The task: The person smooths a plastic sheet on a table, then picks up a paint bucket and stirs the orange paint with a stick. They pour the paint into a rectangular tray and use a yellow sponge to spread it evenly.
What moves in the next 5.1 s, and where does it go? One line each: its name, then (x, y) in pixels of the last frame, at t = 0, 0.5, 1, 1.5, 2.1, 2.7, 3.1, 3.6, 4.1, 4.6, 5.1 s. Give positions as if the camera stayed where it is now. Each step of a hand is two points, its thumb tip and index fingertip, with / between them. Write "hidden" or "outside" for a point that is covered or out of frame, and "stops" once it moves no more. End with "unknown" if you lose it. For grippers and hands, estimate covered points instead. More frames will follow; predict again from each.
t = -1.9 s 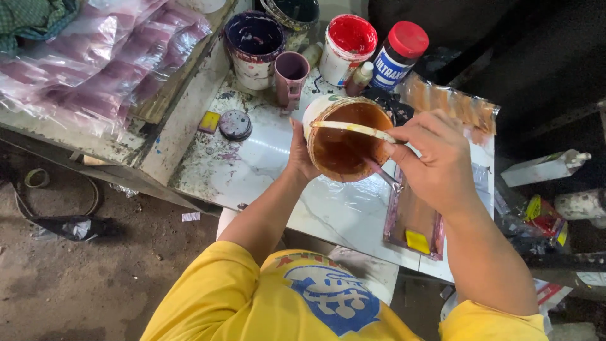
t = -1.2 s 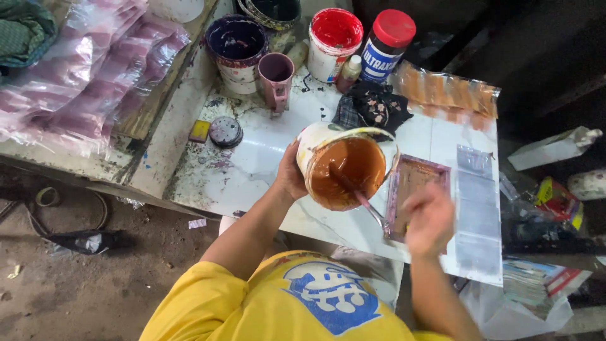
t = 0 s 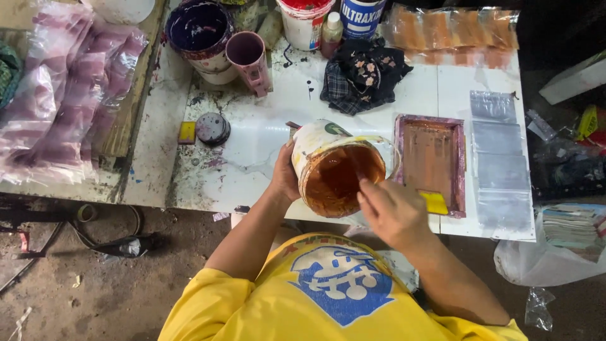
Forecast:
pink stirring stick: (363, 180) (344, 204) (371, 179) (345, 204) (346, 206) (366, 197) (347, 204) (371, 182) (359, 203) (349, 199) (374, 179)
left hand: (292, 133)/(319, 137) (296, 133)/(321, 137) (299, 134)/(325, 137) (304, 136)/(328, 139) (300, 136)/(325, 139) (297, 134)/(322, 136) (300, 133)/(323, 136) (299, 132)/(324, 134) (307, 136)/(331, 139) stops
right hand: (362, 195)/(362, 185) (346, 209)/(339, 208) (374, 186)/(372, 181) (348, 215)/(346, 216) (346, 219)/(344, 218) (364, 207)/(363, 205) (354, 215)/(352, 215) (381, 197)/(377, 192) (363, 214)/(362, 214) (354, 212)/(350, 208) (378, 187)/(379, 186)

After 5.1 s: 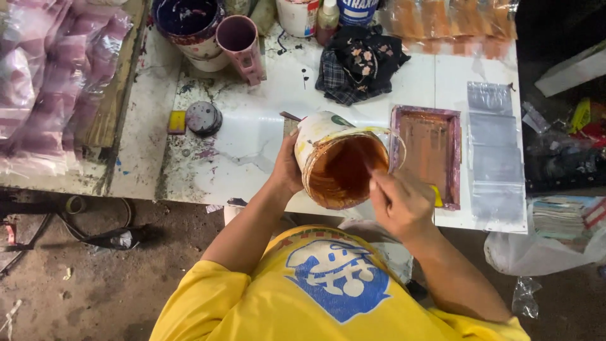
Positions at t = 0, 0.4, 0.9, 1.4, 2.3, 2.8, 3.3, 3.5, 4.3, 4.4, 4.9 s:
pink stirring stick: (370, 171) (370, 173) (342, 199) (354, 194) (376, 180) (348, 188) (351, 187) (369, 176) (350, 200) (355, 189) (370, 179)
right hand: (375, 180)/(375, 178) (372, 182)/(372, 181) (347, 207)/(341, 205) (365, 205)/(358, 201) (386, 202)/(384, 192) (353, 195)/(345, 190) (357, 197)/(353, 192) (381, 198)/(377, 189) (355, 205)/(348, 205) (367, 199)/(360, 194) (381, 204)/(376, 196)

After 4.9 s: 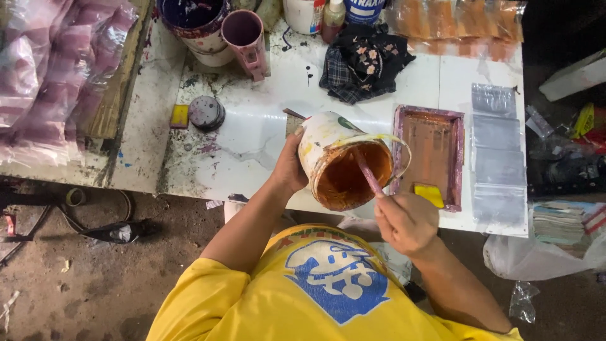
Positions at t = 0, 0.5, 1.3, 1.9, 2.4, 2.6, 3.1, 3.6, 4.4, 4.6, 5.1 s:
pink stirring stick: (372, 179) (371, 177) (372, 186) (364, 191) (369, 181) (351, 200) (358, 199) (374, 191) (378, 182) (367, 195) (362, 200)
right hand: (382, 204)/(377, 196) (377, 195)/(373, 188) (378, 192)/(373, 189) (382, 208)/(375, 201) (369, 195)/(368, 188) (357, 210)/(353, 208) (358, 207)/(357, 207) (383, 202)/(381, 199) (379, 198)/(378, 193) (377, 202)/(374, 199) (377, 205)/(369, 204)

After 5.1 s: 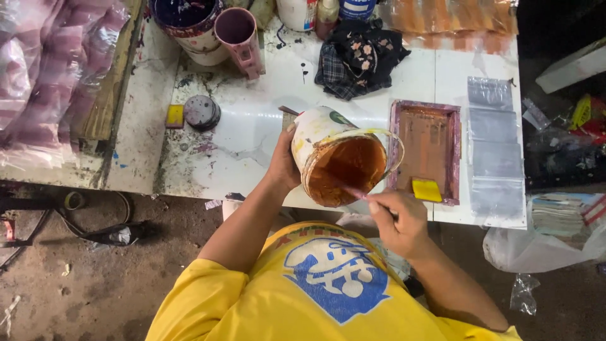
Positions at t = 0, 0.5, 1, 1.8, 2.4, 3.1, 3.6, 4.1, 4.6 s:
pink stirring stick: (358, 193) (354, 194) (362, 186) (370, 174) (372, 176) (358, 196) (370, 185) (371, 177) (368, 184)
right hand: (373, 198)/(364, 198) (354, 197)/(353, 199) (366, 193)/(361, 187) (379, 199)/(379, 190) (377, 200)/(376, 190) (365, 203)/(360, 203) (390, 202)/(383, 197) (379, 200)/(379, 192) (368, 196)/(368, 192)

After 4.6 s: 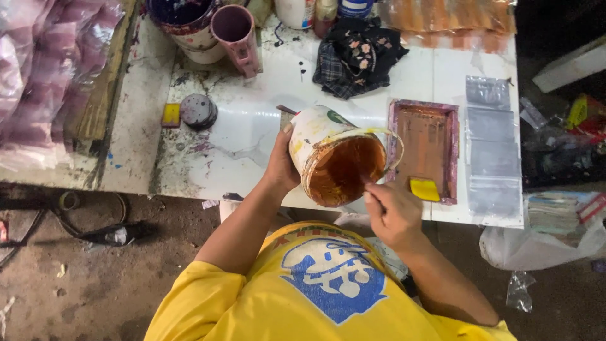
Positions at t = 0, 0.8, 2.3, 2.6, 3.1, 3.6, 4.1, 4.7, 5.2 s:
white bucket of orange paint: (337, 156) (354, 143) (367, 140) (359, 143) (359, 144) (362, 134) (368, 129) (397, 113) (401, 115)
pink stirring stick: (366, 182) (415, 167) (394, 174) (391, 173) (393, 169) (411, 161) (434, 156) (480, 138) (469, 136)
left hand: (291, 119)/(320, 125) (307, 118)/(331, 119) (322, 107)/(342, 108) (319, 109)/(334, 107) (315, 113)/(333, 113) (316, 106)/(331, 104) (318, 104)/(339, 109) (352, 90)/(373, 100) (354, 93)/(374, 103)
right hand: (366, 194)/(366, 190) (464, 189)/(452, 188) (400, 185)/(398, 181) (396, 180)/(392, 179) (399, 178)/(395, 175) (449, 179)/(439, 177) (479, 172)/(472, 170) (539, 165)/(527, 162) (528, 162)/(518, 160)

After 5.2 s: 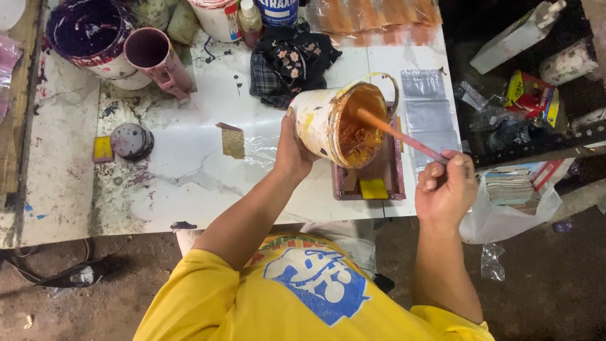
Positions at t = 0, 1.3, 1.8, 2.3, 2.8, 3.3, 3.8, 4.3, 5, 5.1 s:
white bucket of orange paint: (339, 124) (333, 128) (333, 129) (338, 135) (318, 123) (283, 122) (281, 126) (280, 130) stops
pink stirring stick: (405, 138) (405, 137) (398, 141) (386, 151) (419, 134) (409, 141) (400, 143) (396, 141) (382, 144) (381, 145)
left hand: (287, 108)/(313, 114) (281, 113)/(309, 118) (280, 113)/(309, 120) (285, 114)/(312, 121) (267, 111)/(297, 116) (232, 119)/(256, 118) (229, 121)/(255, 120) (228, 124)/(256, 122) stops
right hand: (460, 158)/(451, 157) (459, 157)/(451, 156) (447, 155)/(441, 155) (411, 155)/(407, 155) (472, 155)/(464, 153) (442, 154)/(439, 154) (430, 154)/(426, 154) (417, 149)/(414, 151) (393, 152)/(390, 153) (391, 153)/(389, 154)

